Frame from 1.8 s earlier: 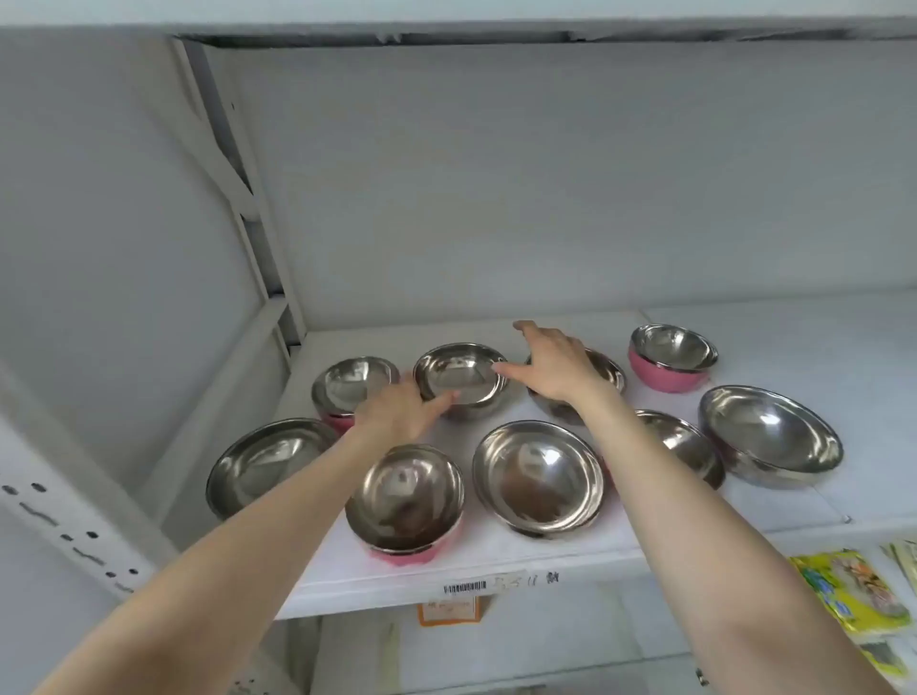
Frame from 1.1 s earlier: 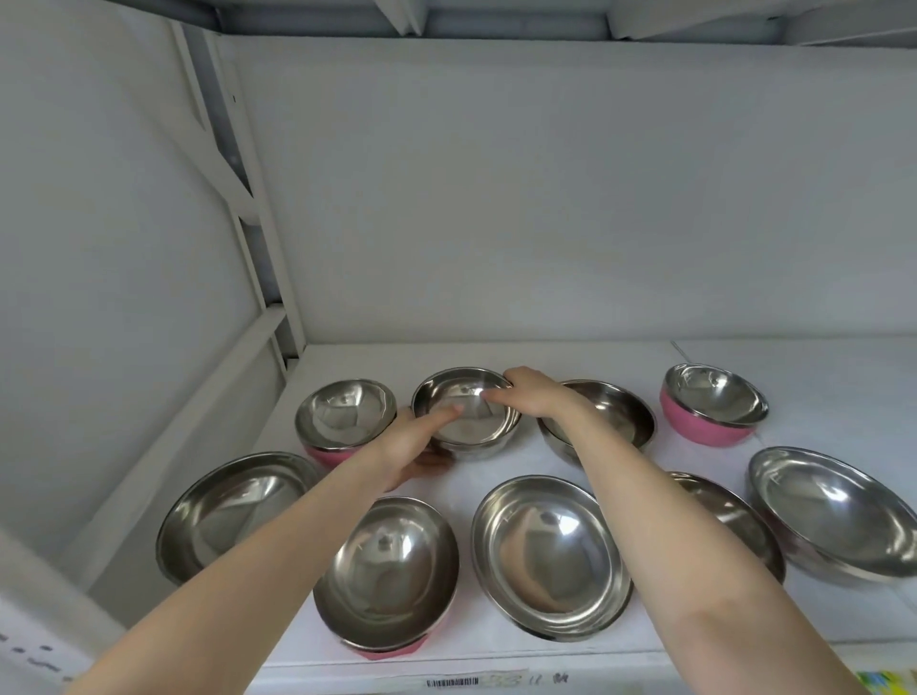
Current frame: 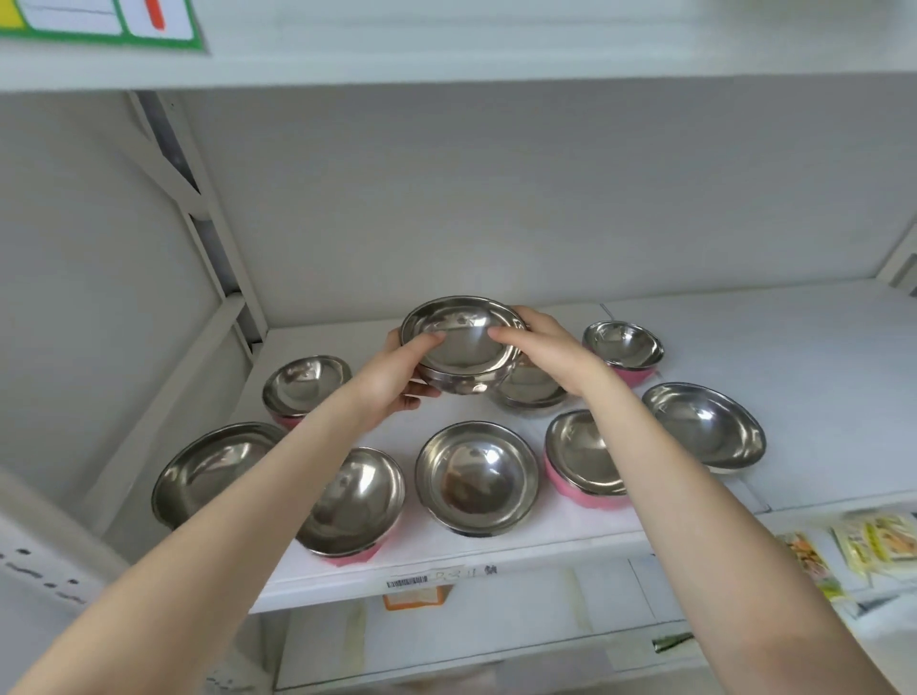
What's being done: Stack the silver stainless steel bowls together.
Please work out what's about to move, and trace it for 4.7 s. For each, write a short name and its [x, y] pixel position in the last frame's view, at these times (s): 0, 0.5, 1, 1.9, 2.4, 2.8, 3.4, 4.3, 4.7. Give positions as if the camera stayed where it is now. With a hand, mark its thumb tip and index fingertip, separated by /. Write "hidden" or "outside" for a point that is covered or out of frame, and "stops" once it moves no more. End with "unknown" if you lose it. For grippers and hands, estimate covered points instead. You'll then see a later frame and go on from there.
silver steel bowl: [461, 342] [600, 373] [739, 383] [701, 413] [706, 418] [715, 431] stops
left hand: [442, 332]/[431, 335] [585, 361]/[558, 361] [717, 364]/[688, 369] [700, 404]/[633, 404] [710, 419]/[664, 438] [701, 422]/[647, 377] [571, 373]/[536, 296] [513, 381]/[465, 349] [510, 386]/[494, 378]
right hand: [489, 331]/[487, 320] [627, 357]/[614, 337] [757, 369]/[750, 357] [725, 401]/[717, 405] [731, 406]/[723, 407] [766, 406]/[757, 357] [670, 349]/[692, 275] [534, 368]/[549, 339] [537, 358]/[551, 354]

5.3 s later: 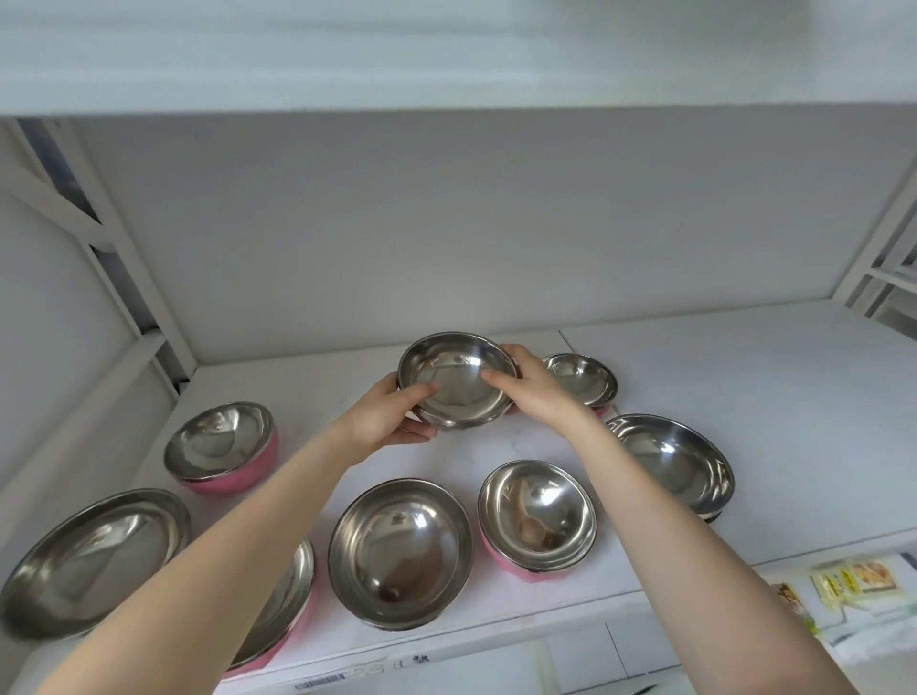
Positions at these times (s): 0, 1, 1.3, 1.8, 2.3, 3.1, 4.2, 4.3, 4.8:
silver steel bowl: [457, 380] [648, 407] [668, 428] [653, 453] [654, 461] stops
left hand: [438, 386]/[432, 387] [641, 409]/[608, 403] [665, 424]/[619, 423] [660, 456]/[598, 449] [668, 492]/[603, 431] [344, 588]/[308, 504] [87, 605]/[3, 574] [78, 590]/outside [85, 574]/[45, 564]
right hand: [484, 368]/[488, 351] [683, 395]/[675, 371] [708, 417]/[693, 397] [694, 445]/[677, 431] [724, 474]/[726, 407] [483, 551]/[520, 444] [156, 523]/[220, 477] [151, 528]/[219, 492] [143, 530]/[173, 514]

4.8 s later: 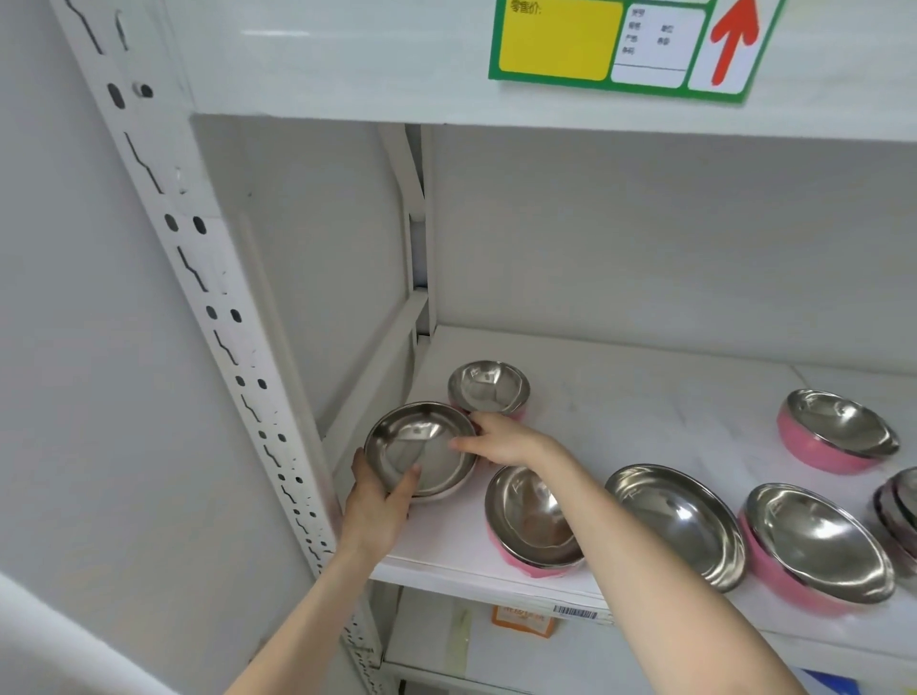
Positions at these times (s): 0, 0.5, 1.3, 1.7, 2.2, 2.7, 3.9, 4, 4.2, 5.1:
silver steel bowl: [421, 450] [467, 415] [862, 503] outside outside outside outside stops
left hand: [416, 460]/[381, 445] [453, 430]/[422, 397] [866, 523]/[763, 446] outside outside outside [657, 535]/[591, 473] [635, 544]/[575, 488] [647, 575]/[583, 521] [666, 535]/[589, 478]
right hand: [446, 441]/[454, 436] [498, 404]/[499, 392] outside/[876, 468] outside outside outside [749, 505]/[773, 432] [717, 502]/[735, 433] [691, 502]/[698, 444] [680, 488]/[694, 477]

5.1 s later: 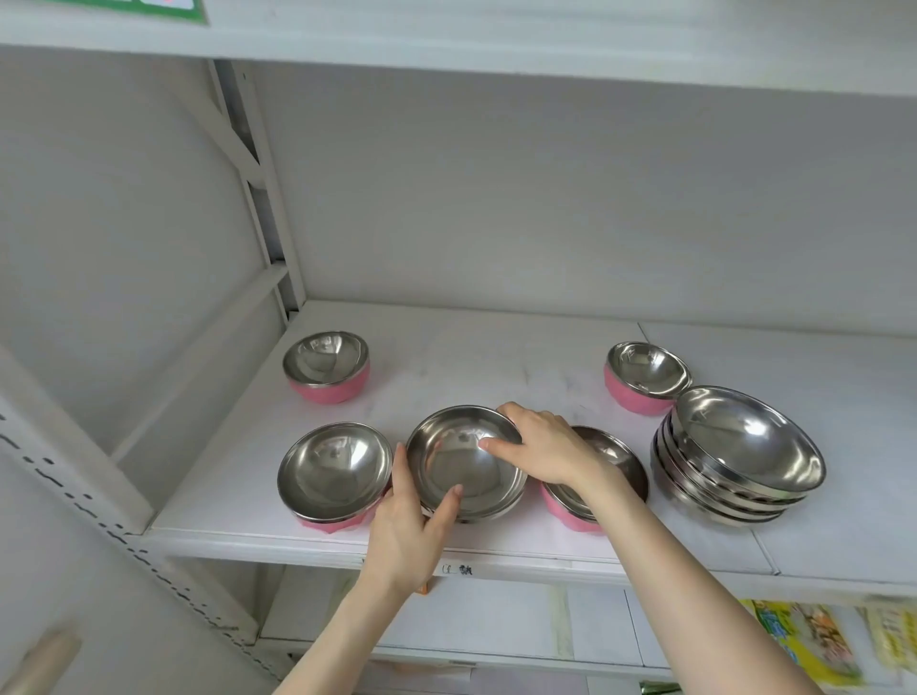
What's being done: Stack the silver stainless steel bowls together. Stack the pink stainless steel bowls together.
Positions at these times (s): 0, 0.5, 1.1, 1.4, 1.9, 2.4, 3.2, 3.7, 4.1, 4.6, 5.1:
silver steel bowl: [466, 461] [494, 435] [677, 410] [765, 401] [752, 422] [741, 427] [756, 429] stops
left hand: [454, 482]/[397, 436] [479, 445]/[437, 391] [666, 409]/[602, 354] [775, 393]/[684, 343] [750, 409]/[686, 369] [744, 416]/[677, 375] [762, 407]/[710, 327] [717, 335]/[675, 256] [651, 311]/[614, 250] [634, 328]/[592, 282] [629, 361]/[581, 346]
right hand: [481, 438]/[504, 427] [518, 413]/[533, 393] [710, 388]/[705, 374] [798, 381]/[783, 382] [785, 405]/[773, 414] [772, 415]/[771, 406] [820, 423]/[848, 329] [765, 346]/[809, 257] [703, 318]/[740, 250] [675, 330]/[699, 272] [675, 367]/[686, 335]

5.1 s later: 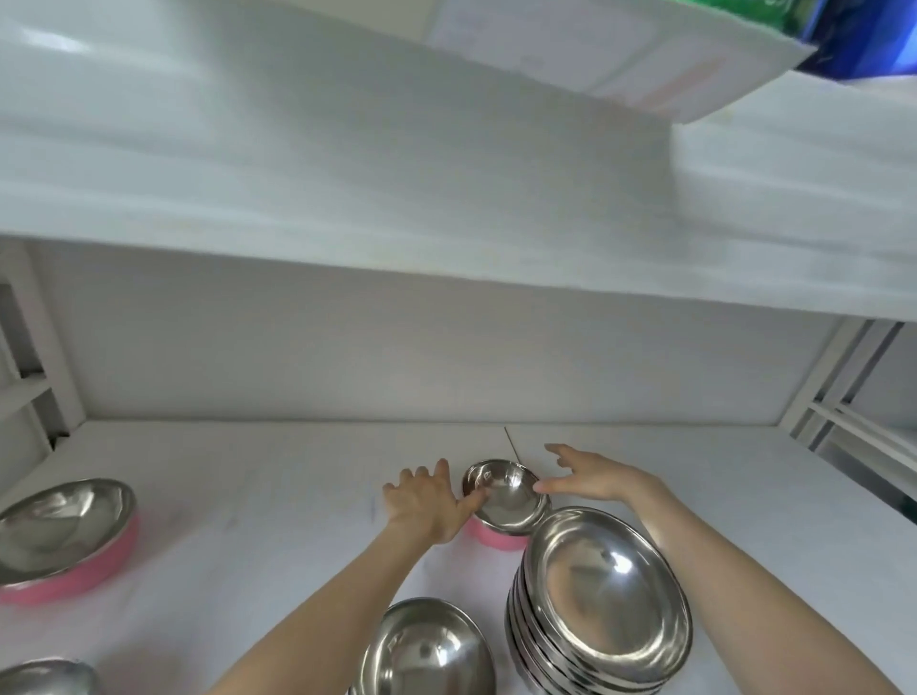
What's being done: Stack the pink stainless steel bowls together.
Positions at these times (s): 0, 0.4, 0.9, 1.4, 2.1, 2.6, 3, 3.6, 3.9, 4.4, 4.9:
pink steel bowl: [504, 503] [504, 504] [509, 466] [511, 438] [445, 622] [422, 672] [428, 666] [424, 680] stops
left hand: [483, 488]/[436, 467] [505, 497]/[468, 504] [504, 459]/[466, 462] [505, 425]/[457, 421] [430, 593]/[384, 580] [412, 650]/[368, 636] [416, 657]/[366, 625] outside/[205, 660] outside outside outside
right hand: [532, 491]/[545, 446] [524, 500]/[534, 499] [523, 456]/[528, 460] [527, 418]/[546, 444] [473, 587]/[503, 598] [450, 655]/[482, 647] [447, 662]/[494, 647] outside outside outside/[95, 541] [78, 531]/[165, 451]

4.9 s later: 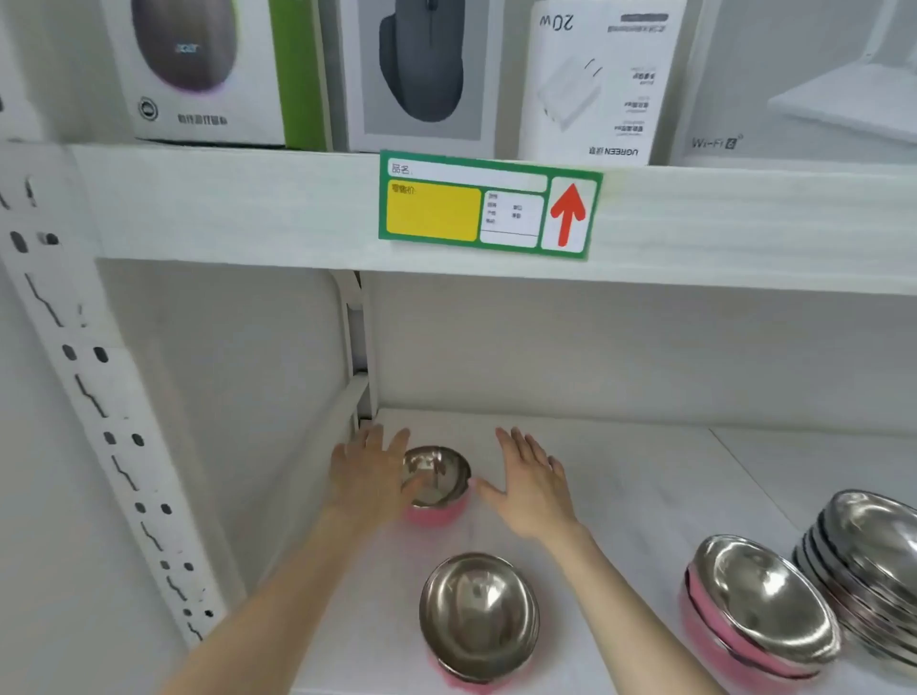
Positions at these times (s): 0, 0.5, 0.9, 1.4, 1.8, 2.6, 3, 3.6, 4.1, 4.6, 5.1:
pink steel bowl: [434, 483] [431, 485] [437, 475] [486, 461] [635, 474] [774, 575] [767, 584] [779, 587] stops
left hand: [427, 468]/[403, 424] [417, 474]/[406, 489] [422, 463]/[415, 478] [466, 446]/[458, 459] [617, 457]/[593, 467] [768, 555]/[714, 555] [759, 571]/[705, 571] [770, 655]/[687, 560] outside/[547, 653] [459, 661]/[427, 567] [446, 593]/[430, 572]
right hand: [474, 475]/[502, 426] [450, 467]/[454, 472] [455, 460]/[455, 468] [509, 442]/[506, 451] [669, 457]/[655, 464] [815, 565]/[792, 561] [805, 580]/[788, 582] [863, 675]/[878, 612] outside/[775, 670] [520, 643]/[567, 557] [501, 590]/[533, 561]

